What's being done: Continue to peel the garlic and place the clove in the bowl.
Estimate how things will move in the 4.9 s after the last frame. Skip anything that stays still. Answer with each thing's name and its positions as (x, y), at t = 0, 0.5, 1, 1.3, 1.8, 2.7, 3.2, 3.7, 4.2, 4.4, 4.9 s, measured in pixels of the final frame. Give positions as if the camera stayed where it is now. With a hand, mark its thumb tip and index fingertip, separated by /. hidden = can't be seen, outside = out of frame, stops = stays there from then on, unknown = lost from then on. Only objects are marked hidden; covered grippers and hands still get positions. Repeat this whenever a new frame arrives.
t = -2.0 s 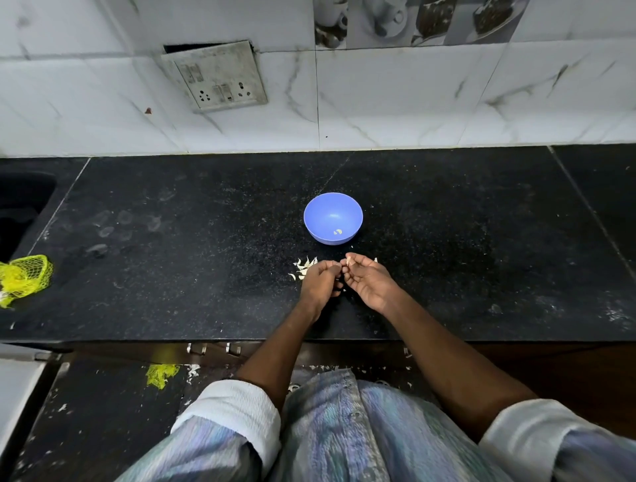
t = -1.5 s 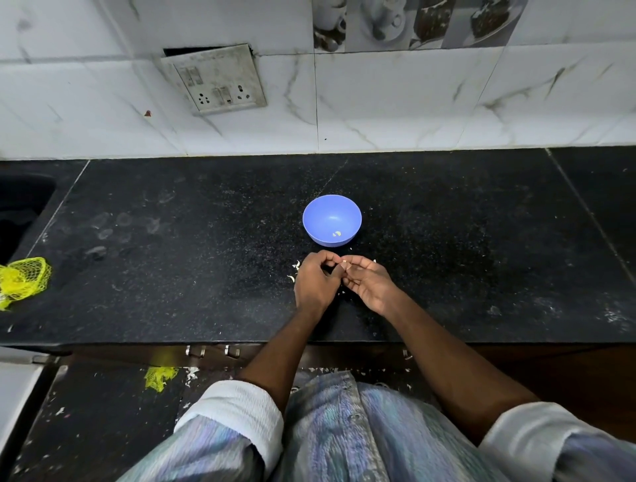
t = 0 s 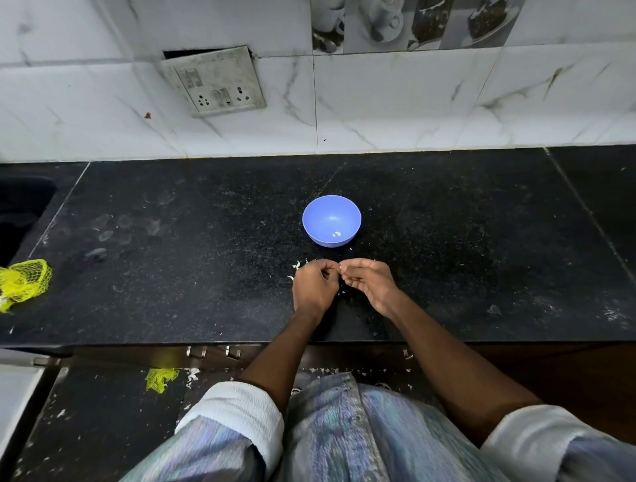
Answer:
left hand: (332, 274)/(340, 271) (331, 271)/(342, 267) (337, 272)/(341, 271) (342, 271)/(341, 276) (338, 271)/(341, 276) (343, 272)/(340, 278) (335, 265)/(336, 267) (341, 267)/(339, 263) (337, 263)/(340, 262) (339, 263)/(340, 263) (334, 257)/(336, 258)
right hand: (342, 272)/(340, 267) (345, 271)/(343, 266) (345, 269)/(343, 268) (346, 271)/(343, 268) (346, 266)/(344, 264) (344, 265)/(343, 264) (344, 268)/(340, 266) (347, 263)/(345, 259) (341, 265)/(340, 261) (341, 264)/(340, 261) (341, 260)/(337, 254)

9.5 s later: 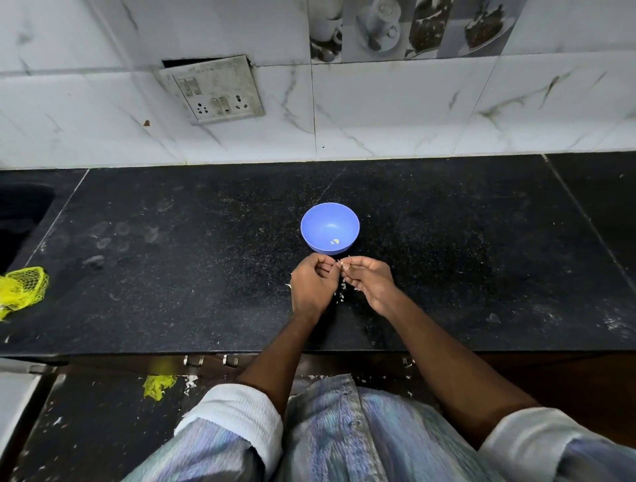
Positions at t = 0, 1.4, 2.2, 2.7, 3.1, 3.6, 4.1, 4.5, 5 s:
left hand: (336, 266)/(333, 267) (337, 272)/(340, 272) (329, 266)/(334, 272) (333, 267)/(338, 269) (332, 278)/(328, 278) (335, 272)/(338, 265) (328, 267)/(332, 263) (327, 275)/(332, 276) (323, 274)/(331, 275)
right hand: (342, 271)/(341, 265) (343, 273)/(341, 269) (342, 273)/(341, 266) (343, 273)/(341, 268) (343, 271)/(341, 266) (343, 270)/(342, 266) (336, 268)/(333, 269) (342, 277)/(337, 279) (343, 279)/(337, 280)

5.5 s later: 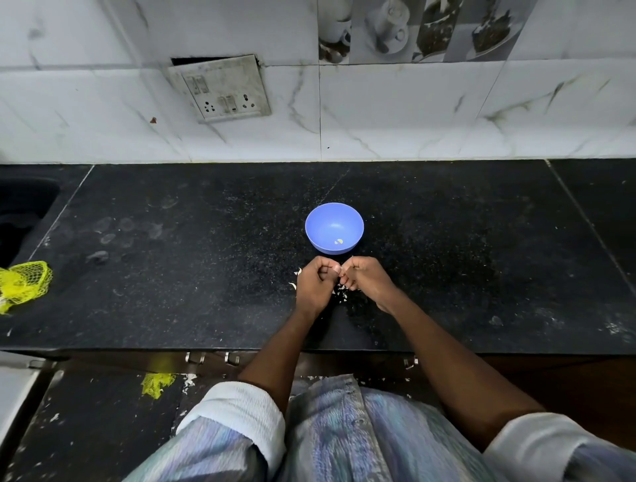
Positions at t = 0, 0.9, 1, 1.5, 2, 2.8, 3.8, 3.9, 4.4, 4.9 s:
small garlic clove: (340, 269) (340, 270) (339, 268) (341, 271) (342, 269) (344, 269) (347, 262) stops
left hand: (335, 270)/(337, 271) (335, 275)/(342, 272) (332, 272)/(339, 270) (336, 272)/(340, 269) (337, 273)/(340, 266) (334, 274)/(339, 256) (334, 267)/(339, 257) (337, 267)/(343, 262) stops
right hand: (347, 273)/(341, 278) (350, 272)/(343, 276) (350, 274)/(344, 277) (354, 275)/(352, 267) (347, 273)/(346, 274) (348, 269)/(349, 265) (351, 267)/(348, 264) (351, 266)/(348, 265) (347, 264)/(345, 266) (348, 263)/(345, 261)

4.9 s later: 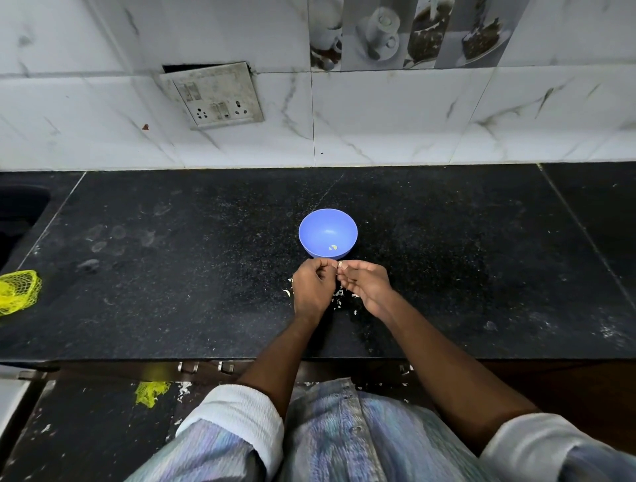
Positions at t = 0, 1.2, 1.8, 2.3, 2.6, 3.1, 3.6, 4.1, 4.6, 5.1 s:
small garlic clove: (340, 264) (337, 268) (338, 270) (338, 268) (339, 267) (342, 271) (340, 277) (330, 266) (323, 240) (325, 239)
left hand: (330, 269)/(337, 268) (329, 274)/(334, 274) (332, 275)/(336, 275) (331, 274)/(335, 277) (330, 271)/(334, 275) (337, 275)/(337, 274) (337, 281)/(342, 276) (327, 269)/(334, 264) (317, 244)/(325, 234) (280, 284)/(290, 271)
right hand: (341, 270)/(339, 268) (342, 272)/(337, 271) (340, 277)/(336, 271) (342, 274)/(336, 271) (346, 271)/(338, 271) (352, 272)/(343, 279) (344, 274)/(342, 285) (345, 272)/(341, 273) (341, 259)/(340, 265) (322, 288)/(311, 280)

